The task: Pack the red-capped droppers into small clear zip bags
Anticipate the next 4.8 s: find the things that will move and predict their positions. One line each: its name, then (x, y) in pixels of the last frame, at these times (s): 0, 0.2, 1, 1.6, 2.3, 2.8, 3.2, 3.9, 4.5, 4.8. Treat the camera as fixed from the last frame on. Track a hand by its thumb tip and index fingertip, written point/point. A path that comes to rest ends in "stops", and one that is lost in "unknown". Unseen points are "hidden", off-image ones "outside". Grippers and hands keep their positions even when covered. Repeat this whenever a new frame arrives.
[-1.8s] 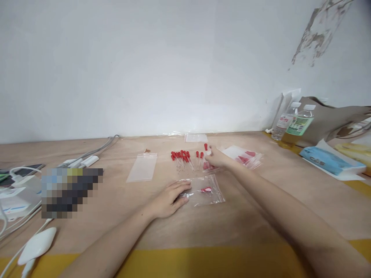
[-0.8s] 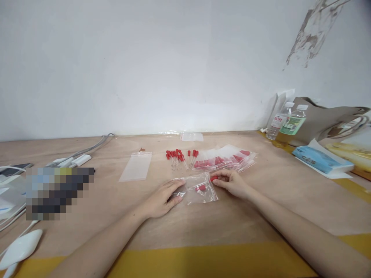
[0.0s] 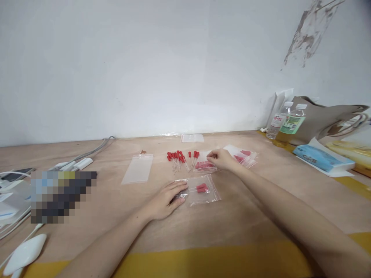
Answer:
red-capped dropper: (196, 158) (196, 158) (231, 163) (220, 177) (200, 186) (198, 187) hidden hidden hidden hidden
red-capped dropper: (194, 158) (194, 158) (194, 158) (194, 158) (194, 158) (194, 158) (191, 159) (224, 162) (219, 176) (209, 180)
left hand: (185, 199)/(191, 186) (185, 199)/(191, 187) (184, 199)/(191, 187) (184, 199)/(191, 187) (185, 199)/(190, 183) (184, 199)/(182, 192) (185, 202)/(184, 196) unknown
right hand: (209, 159)/(208, 161) (198, 153)/(199, 157) (232, 156)/(237, 156) (224, 168)/(227, 169) (208, 186)/(206, 187) (208, 160)/(206, 161) (190, 155)/(192, 158) (228, 151)/(229, 151) (224, 166)/(227, 167) (214, 176)/(218, 175)

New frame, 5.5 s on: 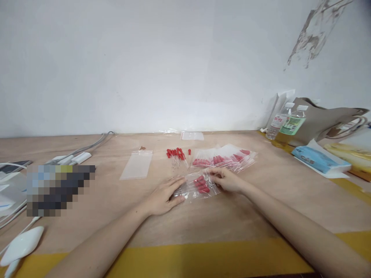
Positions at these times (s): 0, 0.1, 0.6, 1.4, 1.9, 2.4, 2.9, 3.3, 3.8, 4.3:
clear zip bag: (197, 186) (196, 187) (194, 188) hidden hidden (196, 187) (195, 186) (197, 191) (205, 151) (199, 161)
red-capped dropper: (190, 155) (190, 155) (189, 155) (233, 159) (219, 169) (210, 176) (198, 181) hidden hidden hidden
left hand: (185, 198)/(189, 180) (185, 198)/(189, 181) (185, 199)/(189, 188) unknown
right hand: (208, 178)/(203, 179) (212, 171)/(209, 172) (189, 155)/(191, 155) (230, 157)/(238, 151) (218, 166)/(223, 165) (209, 177)/(209, 174) (209, 178)/(207, 172) (205, 181)/(208, 183) (218, 144)/(221, 147) (203, 166)/(209, 167)

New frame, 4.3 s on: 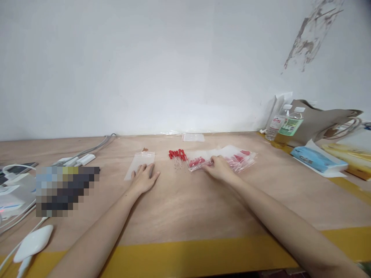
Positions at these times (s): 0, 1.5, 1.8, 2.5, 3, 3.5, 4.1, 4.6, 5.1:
clear zip bag: (201, 161) (207, 155) stops
clear zip bag: (140, 164) (142, 165) (142, 165) (191, 184) (199, 192) (200, 188) stops
red-capped dropper: hidden hidden (186, 160) (223, 161) (226, 171) (222, 171) (212, 181) (205, 182) (204, 184)
left hand: (158, 171)/(154, 165) (152, 167)/(148, 164) (149, 170)/(148, 172) (181, 194)/(189, 186) (189, 212)/(197, 194) (189, 203)/(196, 188) (190, 202)/(195, 185) stops
right hand: (205, 167)/(211, 167) (188, 161)/(189, 160) (187, 163)/(188, 162) (218, 167)/(221, 150) (222, 168)/(227, 161) (222, 167)/(224, 166) (215, 182)/(214, 181) (211, 177)/(210, 181) (210, 176)/(211, 182)

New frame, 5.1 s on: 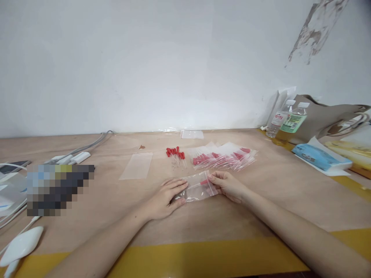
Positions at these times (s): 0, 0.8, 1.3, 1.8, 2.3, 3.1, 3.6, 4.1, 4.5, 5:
red-capped dropper: hidden hidden (183, 159) (203, 159) (228, 159) (211, 176) (199, 184) (199, 185) hidden hidden
red-capped dropper: hidden hidden hidden hidden (184, 157) (184, 157) (184, 157) (184, 157) (184, 157) (206, 153)
right hand: (208, 175)/(210, 181) (208, 187)/(207, 185) (189, 157)/(188, 157) unknown

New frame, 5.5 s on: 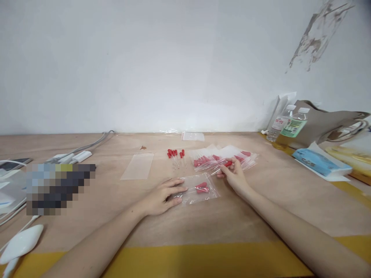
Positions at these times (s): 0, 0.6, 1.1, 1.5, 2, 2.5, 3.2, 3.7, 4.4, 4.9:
red-capped dropper: (224, 167) (213, 176) (204, 181) (200, 184) hidden hidden hidden hidden hidden hidden
red-capped dropper: (183, 156) (183, 156) (183, 156) (183, 156) (183, 156) (195, 161) (218, 170) (205, 182) (199, 186) (197, 185)
right hand: (220, 165)/(226, 161) (214, 175)/(217, 174) (209, 182)/(204, 180) (208, 181)/(205, 184) (189, 158)/(188, 158) unknown

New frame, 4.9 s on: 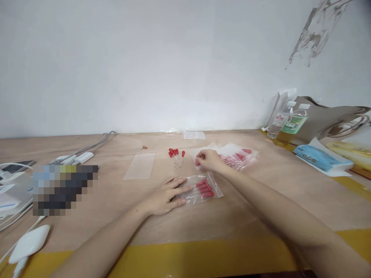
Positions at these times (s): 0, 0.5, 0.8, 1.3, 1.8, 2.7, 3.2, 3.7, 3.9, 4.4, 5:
clear zip bag: (199, 188) (200, 187) (200, 187) (200, 187) (198, 186) (197, 185) (199, 186) (206, 148) (202, 154) (197, 155) (197, 155)
clear zip bag: (140, 166) (140, 166) (140, 166) (140, 166) (140, 166) (140, 166) (140, 166) (140, 166) (141, 165) (159, 179) (186, 188)
red-capped dropper: (183, 157) (186, 153) (220, 146) (220, 168) (205, 178) (200, 178) (199, 180) hidden hidden hidden hidden
right hand: (199, 159)/(197, 160) (184, 151)/(185, 148) (216, 143)/(220, 140) (221, 162)/(227, 162) (207, 177)/(208, 175) (204, 178)/(202, 179) (208, 170)/(214, 177) (215, 142)/(218, 145) (203, 147)/(206, 147) (195, 156)/(193, 156) (176, 155)/(178, 149)

